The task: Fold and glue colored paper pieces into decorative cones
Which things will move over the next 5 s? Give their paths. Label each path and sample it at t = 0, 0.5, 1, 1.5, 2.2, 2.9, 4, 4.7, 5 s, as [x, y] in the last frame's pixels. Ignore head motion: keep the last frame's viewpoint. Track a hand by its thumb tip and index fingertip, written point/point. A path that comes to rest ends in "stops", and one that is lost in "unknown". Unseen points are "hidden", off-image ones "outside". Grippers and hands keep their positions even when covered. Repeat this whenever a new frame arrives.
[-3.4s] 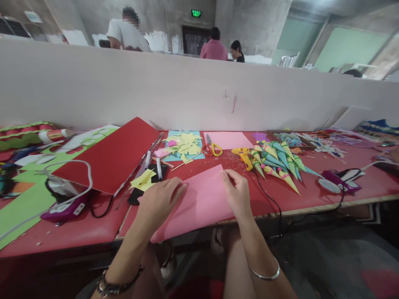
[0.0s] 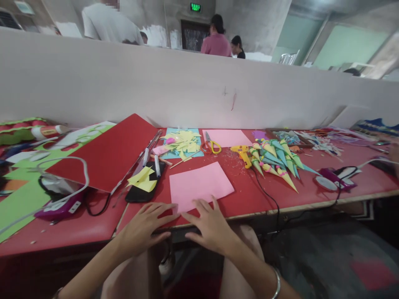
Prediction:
pink paper sheet: [199, 186] [200, 186] [200, 187] [200, 197] [202, 183] [205, 182] [201, 186] [200, 193] [197, 189]
left hand: [168, 233]/[180, 216] [166, 229]/[179, 215] [167, 229]/[180, 215] [175, 222]/[173, 226] [194, 193]/[193, 196] [198, 193]/[197, 195] [176, 194]/[187, 193] [179, 180]/[176, 185] [147, 165]/[150, 166]
right hand: [187, 234]/[184, 212] [215, 208]/[212, 202] [241, 197]/[239, 192] [202, 223]/[198, 213] [200, 194]/[200, 201] [211, 190]/[208, 194] [216, 190]/[215, 190] [213, 187]/[213, 195] [220, 184]/[222, 193]

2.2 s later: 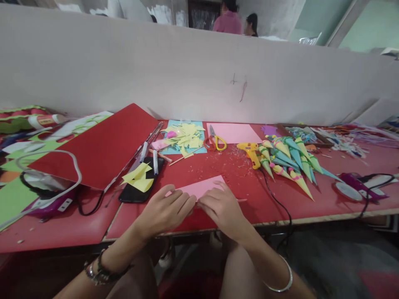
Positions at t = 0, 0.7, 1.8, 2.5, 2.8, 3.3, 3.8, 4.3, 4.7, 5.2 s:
pink paper sheet: [203, 188] [206, 187] [201, 192] [199, 205] [196, 197] [197, 213] [194, 220] [193, 236] [192, 232] [191, 232]
left hand: [192, 201]/[191, 203] [197, 200]/[196, 202] [170, 203]/[184, 200] [173, 189]/[169, 194] [134, 168]/[139, 169] [181, 185]/[185, 164] [191, 189]/[190, 191] [191, 193]/[186, 201] [190, 193]/[183, 203] [189, 192]/[182, 202]
right hand: [200, 201]/[200, 208] [213, 198]/[209, 200] [219, 197]/[217, 197] [215, 198]/[215, 205] [224, 194]/[226, 202] [209, 184]/[215, 194] [204, 188]/[203, 194] [196, 193]/[198, 196] [192, 194]/[191, 194] [209, 194]/[206, 195]

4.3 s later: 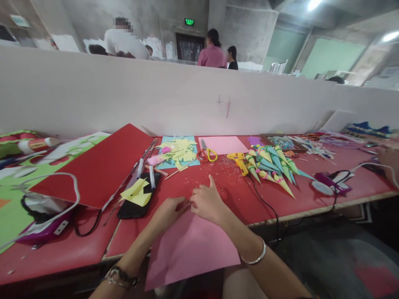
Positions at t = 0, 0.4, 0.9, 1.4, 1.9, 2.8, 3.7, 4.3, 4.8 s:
pink paper sheet: [192, 245] [191, 241] [191, 241] [186, 242] [192, 238] [199, 239] [184, 235] [190, 208] [189, 191]
left hand: [188, 203]/[184, 212] [187, 203]/[181, 214] [187, 202]/[181, 212] [186, 204]/[182, 211] [186, 202]/[184, 209] [188, 205]/[185, 212] [177, 205]/[173, 213] [152, 204]/[165, 206] [172, 199]/[170, 212]
right hand: [193, 203]/[195, 206] [190, 204]/[188, 205] [205, 203]/[202, 204] [202, 204]/[201, 205] [203, 201]/[204, 208] [201, 205]/[199, 208] [201, 204]/[200, 207] [212, 189]/[212, 197] [180, 217]/[187, 200]

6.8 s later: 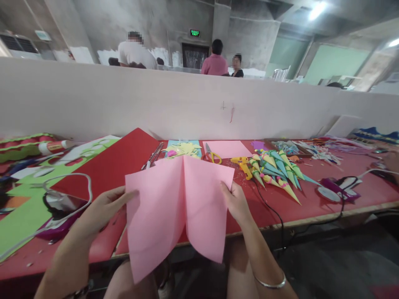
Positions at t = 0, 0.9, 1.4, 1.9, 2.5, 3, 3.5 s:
pink paper sheet: [185, 206] [188, 202] [190, 209] [194, 211] stops
right hand: [220, 182]/[214, 181] [221, 175]/[216, 180] [225, 177]/[226, 188] [227, 182]/[233, 194] [229, 183]/[233, 195] [229, 185]/[234, 196] [231, 184]/[236, 195]

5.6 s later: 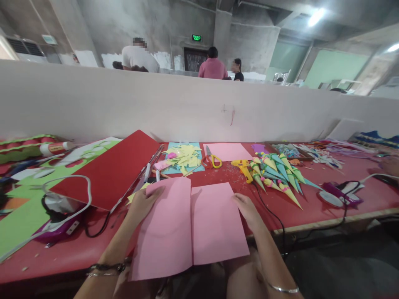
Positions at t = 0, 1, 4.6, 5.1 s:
pink paper sheet: [191, 224] [224, 207] [190, 210] [190, 210]
pink paper half sheet: hidden [167, 217] hidden [228, 150]
right hand: [231, 197]/[232, 204] [242, 191]/[244, 200] unknown

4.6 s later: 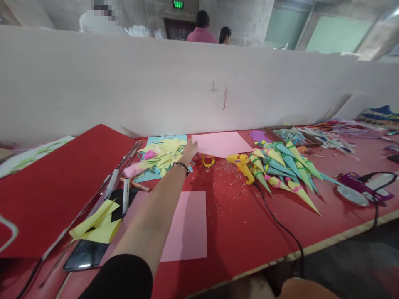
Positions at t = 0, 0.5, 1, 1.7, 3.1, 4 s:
pink paper sheet: [178, 226] [178, 226] [178, 226] [183, 228] [185, 220] [194, 221]

